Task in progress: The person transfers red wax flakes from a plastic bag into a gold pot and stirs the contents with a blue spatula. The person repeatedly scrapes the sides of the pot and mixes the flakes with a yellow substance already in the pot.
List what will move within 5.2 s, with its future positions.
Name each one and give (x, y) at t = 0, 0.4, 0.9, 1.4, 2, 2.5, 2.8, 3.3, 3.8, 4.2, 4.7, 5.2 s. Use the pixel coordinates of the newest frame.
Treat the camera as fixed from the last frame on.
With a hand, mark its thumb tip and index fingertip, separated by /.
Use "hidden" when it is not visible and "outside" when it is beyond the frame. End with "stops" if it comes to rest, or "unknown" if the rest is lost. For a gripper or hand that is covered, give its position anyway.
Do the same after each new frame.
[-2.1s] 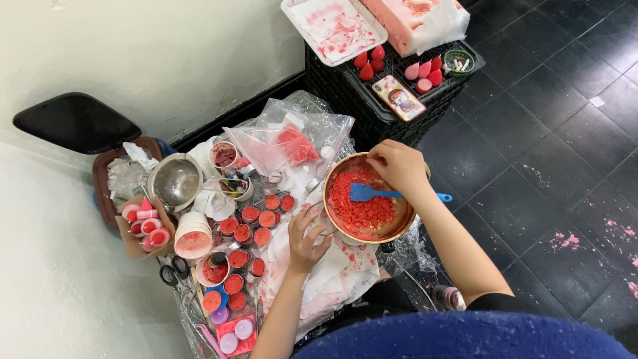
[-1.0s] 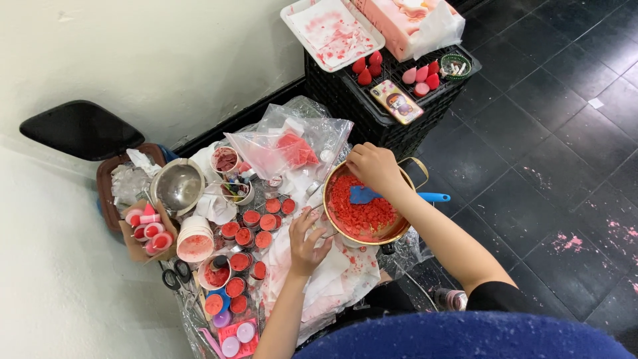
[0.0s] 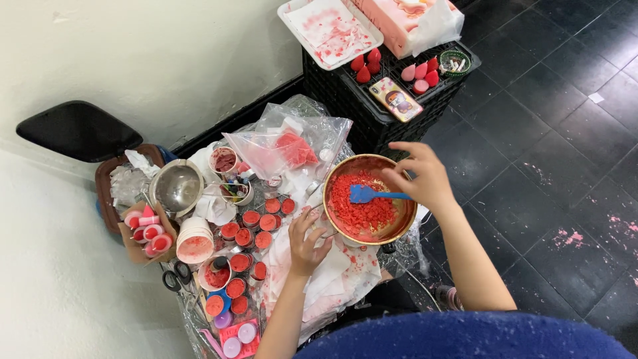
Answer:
blue spatula: (394, 195) (394, 195) (394, 195) (394, 195) (394, 195) (394, 195) (394, 195) (394, 195) (393, 194) (402, 190) (405, 180) (371, 192)
left hand: (331, 235)/(323, 229) (331, 234)/(323, 229) (330, 234)/(322, 229) (331, 234)/(323, 229) (331, 234)/(322, 230) (331, 234)/(322, 230) (331, 234)/(322, 230) (331, 233)/(323, 230) (331, 233)/(323, 229) (332, 234)/(323, 229) (348, 247)/(331, 240) (337, 243)/(328, 234)
right hand: (388, 172)/(395, 173) (397, 180)/(399, 177) (385, 160)/(387, 162) (385, 160)/(386, 160) (387, 161)/(382, 148) (385, 159)/(379, 151) (380, 168)/(380, 159) (371, 196)/(372, 191) (387, 196)/(401, 195) (431, 191)/(435, 182) (414, 177)/(414, 170) (388, 194)/(381, 194)

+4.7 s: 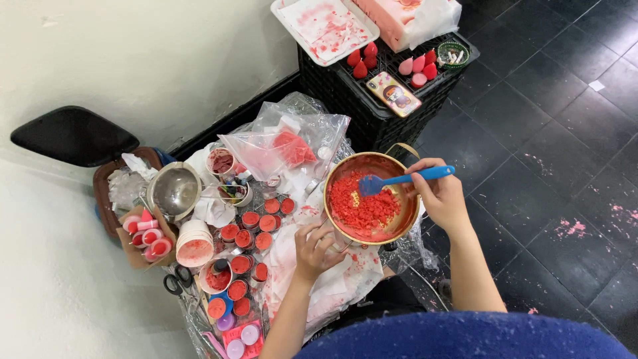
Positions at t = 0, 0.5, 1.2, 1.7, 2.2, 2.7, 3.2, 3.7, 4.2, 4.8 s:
blue spatula: (405, 178) (371, 191) (408, 194) (410, 200) (422, 204) (394, 205) (414, 197) (394, 205) (421, 200) (422, 212)
gold pot with two handles: (372, 197) (370, 196) (370, 196) (366, 193) (367, 193) (367, 193) (361, 190) (358, 190) (365, 195) (372, 197)
left hand: (349, 246)/(331, 240) (338, 243)/(328, 234) (341, 244)/(328, 235) (339, 242)/(326, 233) (339, 241)/(326, 233) (336, 242)/(325, 234) (330, 241)/(321, 234) (332, 241)/(320, 235) (324, 234)/(313, 220) (320, 235)/(316, 231)
right hand: (414, 175)/(413, 168) (388, 193)/(381, 193) (427, 181)/(420, 193) (421, 194)/(416, 189) (442, 184)/(429, 191) (402, 202)/(394, 201) (437, 181)/(420, 187) (407, 200)/(396, 203) (447, 184)/(424, 187) (455, 197)/(428, 198)

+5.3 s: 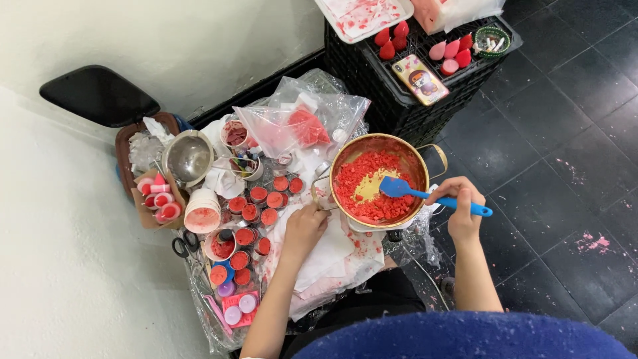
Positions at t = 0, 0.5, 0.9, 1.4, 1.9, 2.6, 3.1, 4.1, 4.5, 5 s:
blue spatula: (434, 198) (421, 203) (436, 195) (437, 197) (451, 187) (438, 167) (445, 199) (413, 221) (387, 216) (370, 231)
left hand: (325, 218)/(325, 214) (327, 223)/(326, 221) (318, 228)/(316, 222) (344, 195)/(345, 185) (330, 217)/(324, 205) (339, 224)/(323, 214) (344, 224)/(326, 215) (346, 223)/(329, 219) (348, 223)/(330, 222) (353, 225)/(334, 222)
right hand: (468, 187)/(441, 189) (446, 192)/(427, 195) (463, 189)/(444, 189) (473, 192)/(449, 190) (464, 178)/(468, 174) (438, 165)/(441, 159) (458, 178)/(456, 180) (426, 213)/(413, 219) (384, 208)/(385, 213) (355, 234)/(365, 227)

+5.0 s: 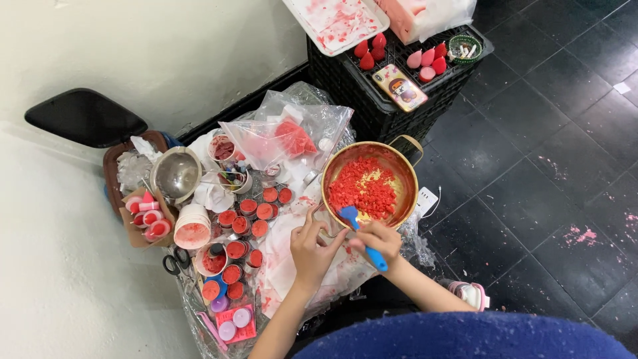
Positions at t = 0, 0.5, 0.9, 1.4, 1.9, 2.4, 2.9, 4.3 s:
blue spatula: (363, 238) (375, 201) (381, 207) (420, 204) (395, 204) (415, 200) (437, 209) (407, 188)
right hand: (348, 242)/(357, 234) (381, 200)/(377, 201) (386, 205)/(381, 210) (434, 187)/(423, 205) (401, 201)/(397, 210) (427, 185)/(417, 201) (460, 196)/(439, 213) (418, 178)/(403, 188)

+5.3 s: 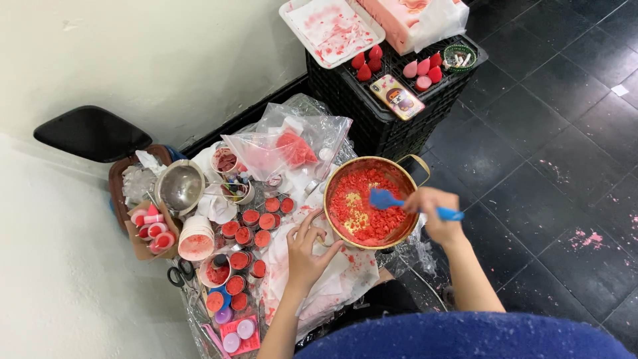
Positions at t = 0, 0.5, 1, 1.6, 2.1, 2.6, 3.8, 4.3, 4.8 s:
blue spatula: (415, 205) (442, 208) (422, 216) (441, 206) (426, 217) (394, 245) (406, 195) (399, 207) (420, 186)
right hand: (426, 195)/(415, 211) (467, 192)/(443, 211) (427, 200)/(426, 219) (452, 186)/(444, 208) (451, 196)/(427, 217) (401, 253)/(384, 245) (409, 193)/(407, 191) (404, 205)/(398, 207) (434, 178)/(424, 191)

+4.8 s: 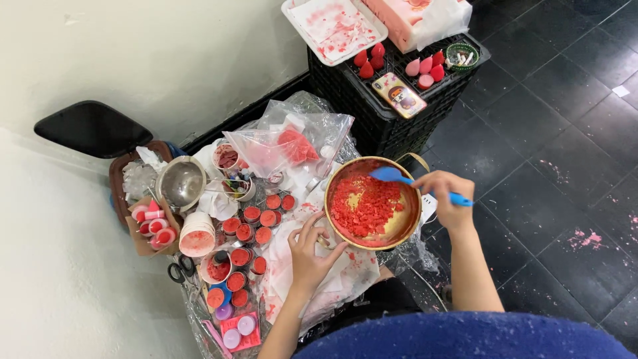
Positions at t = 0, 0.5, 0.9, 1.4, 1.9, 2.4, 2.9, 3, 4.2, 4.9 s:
blue spatula: (421, 185) (424, 213) (412, 214) (413, 206) (394, 225) (412, 206) (405, 201) (379, 209) (401, 231) (400, 210)
left hand: (346, 247)/(327, 239) (346, 247)/(326, 239) (345, 247)/(326, 240) (344, 247)/(325, 241) (346, 247)/(328, 237) (341, 248)/(314, 226) (341, 248)/(314, 227) (341, 249)/(314, 227) (338, 248)/(309, 227) (341, 251)/(314, 230)
right hand: (435, 177)/(425, 191) (439, 199)/(432, 219) (430, 205)/(420, 221) (420, 198)/(416, 213) (392, 221)/(395, 229) (415, 201)/(412, 207) (415, 196)/(408, 206) (391, 210)/(389, 214) (418, 218)/(402, 233) (400, 208)/(398, 212)

